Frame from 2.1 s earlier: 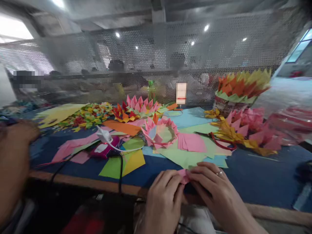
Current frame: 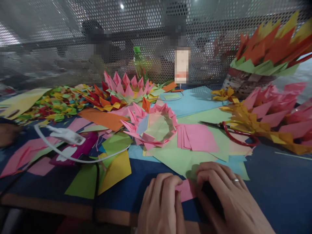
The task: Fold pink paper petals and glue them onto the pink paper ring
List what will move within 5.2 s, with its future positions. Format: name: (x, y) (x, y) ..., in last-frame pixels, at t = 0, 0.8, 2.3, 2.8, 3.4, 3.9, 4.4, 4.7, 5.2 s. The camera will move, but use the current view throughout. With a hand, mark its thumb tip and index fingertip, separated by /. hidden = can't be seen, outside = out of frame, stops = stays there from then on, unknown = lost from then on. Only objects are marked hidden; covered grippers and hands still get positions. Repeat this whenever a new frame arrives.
folded pink paper petal: (186, 190) (180, 193) (198, 208) (194, 213) (193, 204) (193, 202) (194, 197) (194, 197) (196, 200)
left hand: (172, 192)/(182, 184) (172, 199)/(182, 187) outside outside/(193, 232) (186, 233)/(191, 230) outside outside/(196, 221) outside/(195, 220) outside/(195, 222)
right hand: (203, 188)/(200, 187) (198, 188)/(188, 186) (208, 225)/(195, 224) (205, 220)/(195, 222) (203, 206)/(203, 216) (203, 203)/(202, 214) (204, 205)/(201, 214) (204, 204)/(199, 213) (206, 199)/(198, 200)

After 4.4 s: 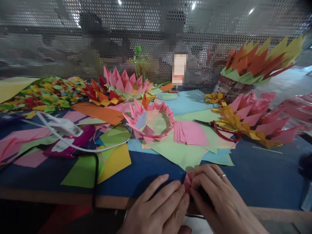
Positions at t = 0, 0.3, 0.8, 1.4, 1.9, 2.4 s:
folded pink paper petal: (188, 181) (188, 182) (190, 183) (190, 185) (194, 186) (203, 203)
left hand: (188, 222)/(190, 199) (188, 219)/(189, 199) (186, 213)/(189, 200) (184, 213)/(188, 206) (188, 210)/(190, 214) (198, 217)/(201, 210)
right hand: (196, 187)/(194, 195) (196, 186)/(192, 193) (198, 181)/(192, 182) (199, 183)/(188, 174) (206, 170)/(196, 171) (205, 178)/(200, 168)

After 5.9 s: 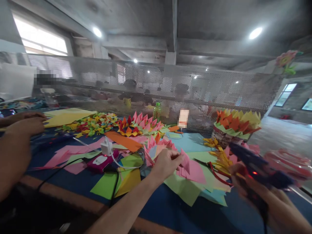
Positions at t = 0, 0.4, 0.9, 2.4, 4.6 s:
folded pink paper petal: (185, 161) (178, 155) (181, 156) (180, 154) (166, 150)
pink paper ring: (158, 150) (158, 150) (158, 150) (158, 150) (161, 156)
dark blue hot glue gun: (260, 168) (215, 172) (212, 177) (212, 178) hidden
left hand: (184, 157)/(181, 166) (177, 150)/(173, 160) (180, 154)/(178, 163) (180, 150)/(173, 160) (167, 148)/(157, 155)
right hand: (237, 172)/(228, 173) (206, 177)/(207, 184) (207, 187)/(207, 187) (206, 186)/(210, 189) (169, 169)/(171, 171)

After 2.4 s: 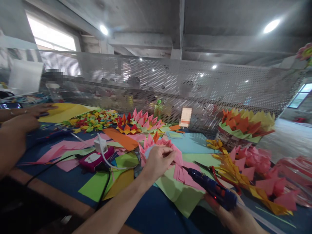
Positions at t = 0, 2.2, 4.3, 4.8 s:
folded pink paper petal: (177, 157) (161, 151) hidden (164, 183)
pink paper ring: (155, 148) (156, 158) (164, 165) (164, 166)
left hand: (178, 152)/(169, 163) (163, 149)/(151, 156) unknown
right hand: (206, 195)/(211, 199) (165, 172)/(167, 174) (164, 192)/(169, 195) (159, 195)/(170, 197)

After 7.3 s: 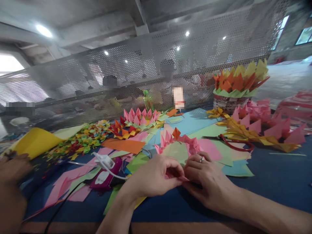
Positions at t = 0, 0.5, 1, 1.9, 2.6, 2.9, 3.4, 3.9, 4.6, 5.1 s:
folded pink paper petal: (183, 178) (181, 175) (181, 173) (180, 174) (180, 175) (180, 172) hidden hidden hidden hidden
pink paper ring: (177, 156) (177, 156) (177, 155) (177, 155) (177, 155) (177, 156) (181, 160) (184, 162) (182, 162) (176, 156)
left hand: (181, 183)/(185, 182) (184, 178)/(183, 177) (181, 176)/(183, 180) (184, 180)/(183, 179) (183, 181)/(184, 176) (179, 175)/(183, 175) (175, 168)/(177, 152) (158, 189)/(161, 179) (180, 192)/(173, 166) (179, 184)/(178, 181)
right hand: (185, 180)/(189, 184) (185, 177)/(189, 181) (183, 185)/(189, 182) (187, 178)/(189, 182) (187, 177)/(189, 180) (185, 178)/(188, 180) (202, 153)/(195, 155) (203, 142)/(213, 149) (211, 133)/(205, 129) (187, 138)/(187, 135)

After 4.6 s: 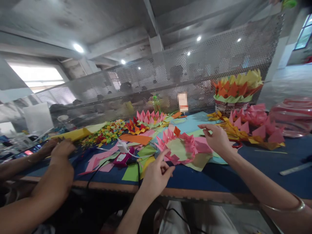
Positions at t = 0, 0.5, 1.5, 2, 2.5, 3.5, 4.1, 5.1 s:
pink paper ring: (177, 148) (175, 147) (171, 136) (170, 133) stops
pink paper square: (203, 145) (203, 145) (203, 145) (203, 145) (199, 144) (195, 142) (190, 140) (184, 136)
left hand: (173, 167)/(170, 151) (174, 164)/(173, 163) (153, 141)/(162, 138) (168, 139)/(171, 139) (188, 145)/(193, 145) (185, 149)/(189, 148) (186, 139)/(187, 142) (182, 137)/(182, 140)
right hand: (203, 130)/(199, 127) (186, 135)/(187, 132) (189, 131)/(190, 128) (190, 126)/(190, 127) (197, 134)/(200, 140) (201, 133)/(207, 137) (192, 133)/(195, 138) (192, 141)/(188, 141)

